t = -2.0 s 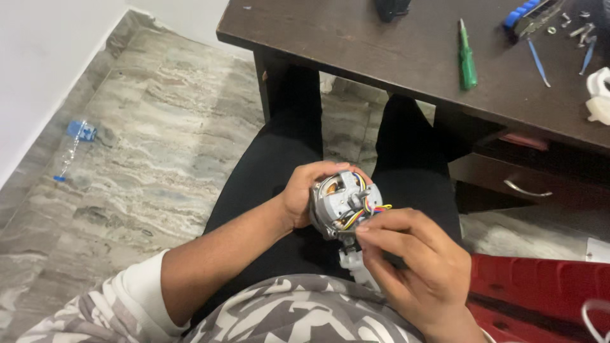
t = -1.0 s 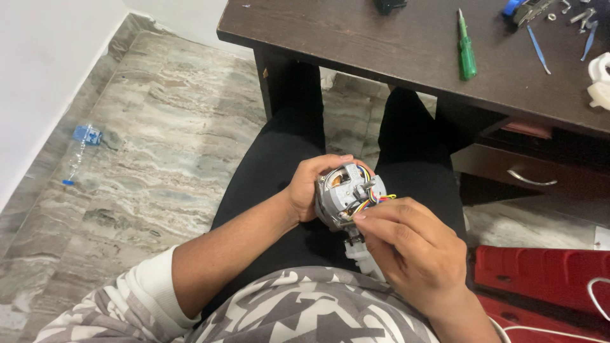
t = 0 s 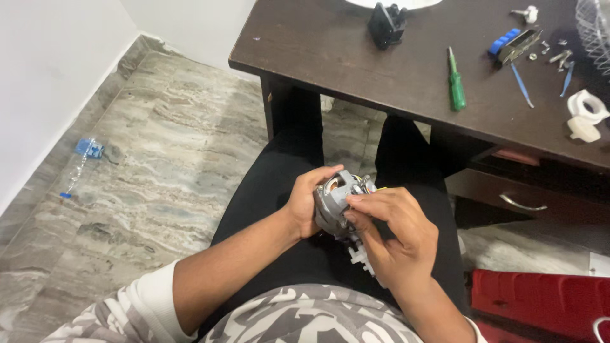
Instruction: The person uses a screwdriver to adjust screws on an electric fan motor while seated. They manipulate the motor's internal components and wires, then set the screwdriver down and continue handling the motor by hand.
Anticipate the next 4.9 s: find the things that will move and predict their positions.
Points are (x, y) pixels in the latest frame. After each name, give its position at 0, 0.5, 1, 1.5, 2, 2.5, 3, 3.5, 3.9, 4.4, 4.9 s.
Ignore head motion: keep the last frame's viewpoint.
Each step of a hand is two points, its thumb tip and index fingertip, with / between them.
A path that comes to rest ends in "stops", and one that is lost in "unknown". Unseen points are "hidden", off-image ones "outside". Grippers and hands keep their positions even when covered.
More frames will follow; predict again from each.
grey metal fan motor with wires: (340, 204) (332, 188) (335, 189) (335, 192) (335, 192) (342, 192) (343, 188) (340, 193) (338, 182) (338, 190) (340, 191)
left hand: (335, 167)/(353, 181) (319, 157)/(340, 165) (318, 156)/(337, 164) (318, 158)/(339, 166) (320, 158)/(343, 167) (327, 155)/(346, 165) (332, 156)/(347, 165) (330, 159)/(346, 168) (319, 154)/(343, 159) (323, 157)/(347, 166) (326, 157)/(347, 167)
right hand: (346, 214)/(357, 203) (339, 182)/(347, 171) (356, 180)/(354, 170) (352, 188)/(352, 171) (356, 186)/(360, 178) (365, 181)/(368, 171) (368, 177)/(367, 165) (361, 184)/(364, 175) (346, 229)/(363, 172) (345, 227)/(360, 172) (348, 225)/(363, 173)

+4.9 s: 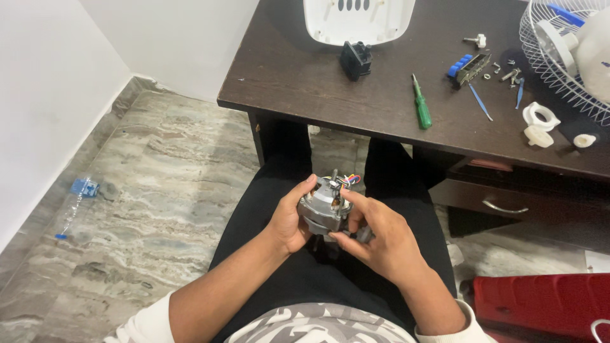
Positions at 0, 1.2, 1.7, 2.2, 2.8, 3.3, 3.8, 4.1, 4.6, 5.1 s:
grey metal fan motor with wires: (325, 207) (335, 201) (332, 210) (331, 213) (330, 217) (332, 219) (332, 217) (331, 220) (334, 218) (344, 209)
left hand: (310, 176)/(330, 184) (337, 213)/(337, 180) (337, 230)/(343, 189) (336, 232)/(344, 194) (337, 237)/(344, 196) (338, 241)/(344, 197) (339, 238)/(343, 196) (340, 239)/(344, 193) (321, 184)/(330, 174) (326, 184)/(302, 162)
right hand: (335, 238)/(343, 189) (329, 239)/(349, 201) (332, 247)/(348, 220) (364, 222)/(348, 215) (355, 217)/(335, 208) (345, 226)/(333, 209) (350, 225)/(334, 206) (344, 231)/(335, 210) (356, 211)/(336, 203) (363, 207)/(349, 202)

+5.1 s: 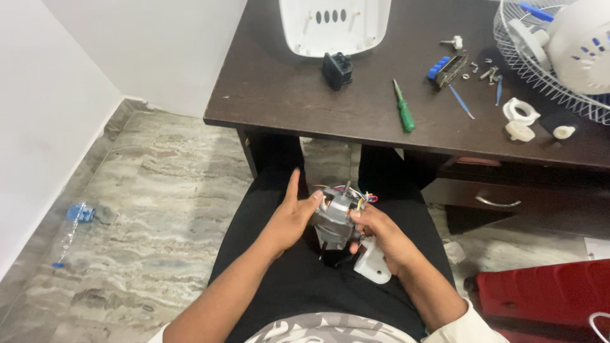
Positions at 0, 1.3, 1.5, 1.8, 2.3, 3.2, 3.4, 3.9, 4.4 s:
grey metal fan motor with wires: (336, 218) (327, 204) (324, 203) (328, 207) (334, 209) (331, 217) (332, 215) (335, 213) (338, 216)
green screwdriver: (402, 108) (402, 108) (402, 108) (403, 110) (385, 219) (359, 213) (363, 214) (366, 211) (356, 208)
left hand: (317, 195)/(293, 174) (314, 193)/(327, 191) (313, 194)/(328, 192) (321, 197)/(330, 193) (333, 197)/(341, 197) (332, 196)/(340, 206) (332, 196)/(340, 206) (336, 196)/(342, 202) (338, 196)/(342, 205)
right hand: (355, 215)/(342, 211) (438, 169)/(435, 164) (425, 132)/(450, 113) (418, 124)/(430, 124) (390, 218)/(402, 212) (369, 212)/(374, 194) (373, 214)/(379, 196) (370, 213)/(385, 199) (363, 208)/(368, 182)

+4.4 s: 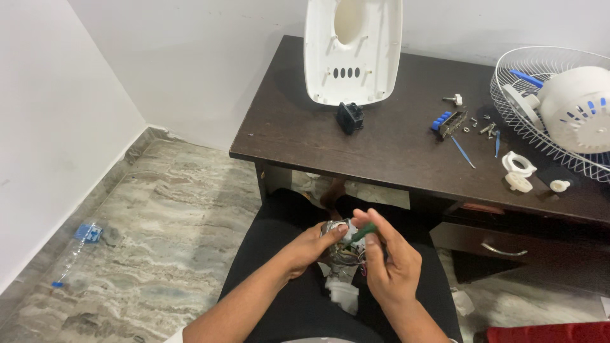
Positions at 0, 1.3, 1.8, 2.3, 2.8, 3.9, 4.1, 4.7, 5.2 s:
left hand: (343, 224)/(347, 234) (336, 220)/(343, 233) (327, 214)/(344, 229) stops
right hand: (366, 236)/(371, 211) (366, 239)/(370, 217) (364, 244)/(376, 223) (365, 242)/(371, 224) (366, 243)/(376, 223) (371, 244)/(376, 221) (364, 240)/(378, 220) (369, 242)/(379, 228) (364, 246)/(386, 239)

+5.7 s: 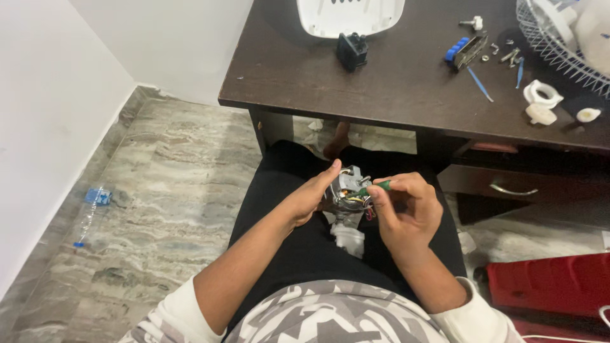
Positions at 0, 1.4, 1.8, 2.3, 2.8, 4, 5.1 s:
right hand: (374, 188)/(392, 182) (359, 193)/(372, 174) (375, 192)/(385, 161) (373, 191)/(383, 165) (375, 187)/(387, 166) (381, 189)/(386, 163) (373, 191)/(381, 170)

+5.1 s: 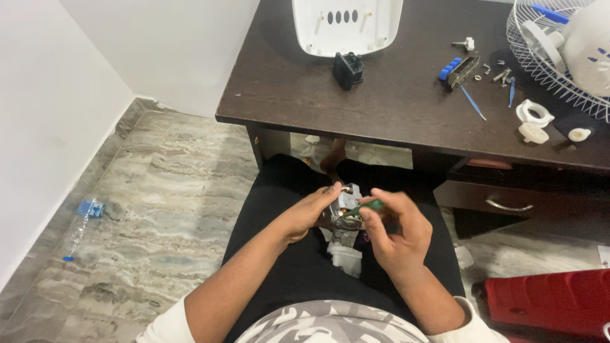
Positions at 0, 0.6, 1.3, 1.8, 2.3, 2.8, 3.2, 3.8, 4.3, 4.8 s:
grey metal fan motor with wires: (346, 210) (345, 208) (345, 209) (344, 210) (345, 210) (346, 210) (346, 211) (346, 213) (349, 222) (357, 226)
green screwdriver: (364, 209) (367, 209) (360, 213) (361, 211) (362, 207) (361, 209) (356, 209) (373, 219) (371, 257) (367, 259)
left hand: (336, 183)/(346, 195) (334, 182)/(344, 195) (334, 183)/(346, 196) (335, 183)/(345, 197) (335, 184)/(345, 197) (336, 183)/(345, 197) (338, 184)/(347, 198) (345, 194)/(349, 200) (365, 223)/(337, 204) (377, 226)/(349, 201)
right hand: (367, 208)/(374, 187) (357, 209)/(372, 191) (366, 212)/(372, 191) (364, 212)/(370, 186) (367, 210)/(375, 180) (367, 210)/(373, 184) (357, 213)/(364, 191) (364, 225)/(379, 210) (382, 276)/(380, 256) (381, 284)/(373, 255)

